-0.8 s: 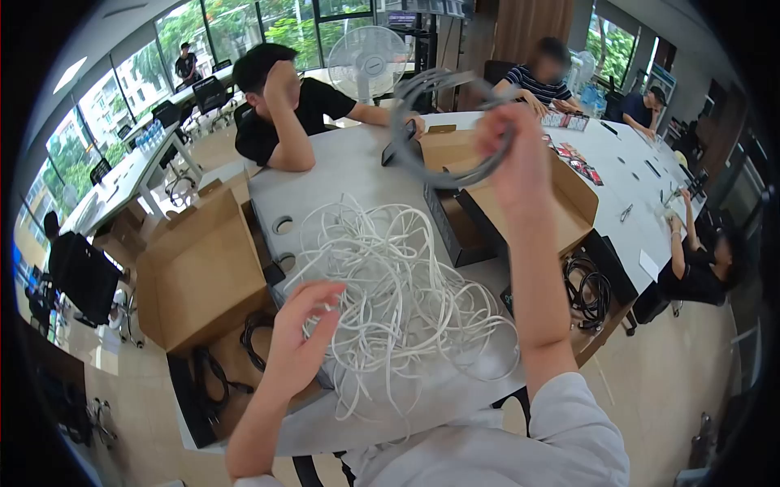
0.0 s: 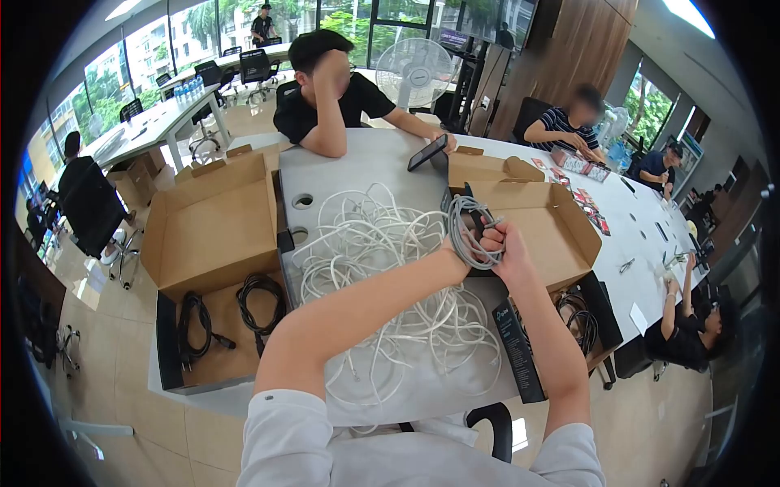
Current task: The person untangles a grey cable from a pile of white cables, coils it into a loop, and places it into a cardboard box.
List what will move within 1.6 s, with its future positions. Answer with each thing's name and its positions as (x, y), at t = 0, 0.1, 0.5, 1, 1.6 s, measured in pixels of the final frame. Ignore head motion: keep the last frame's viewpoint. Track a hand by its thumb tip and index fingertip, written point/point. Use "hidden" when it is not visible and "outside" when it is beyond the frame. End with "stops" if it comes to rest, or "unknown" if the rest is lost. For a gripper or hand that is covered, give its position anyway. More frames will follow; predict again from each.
coiled grey cable: (473, 231) (474, 232) (484, 219) (485, 220) (468, 225)
left hand: (470, 273)/(479, 258) (468, 275)/(478, 258) (464, 270)/(460, 256) (458, 272)/(450, 260) (455, 272)/(456, 255)
right hand: (495, 223)/(485, 219) (499, 223)/(489, 219) (510, 217)/(502, 211) (507, 211)/(502, 209) (483, 218)/(479, 220)

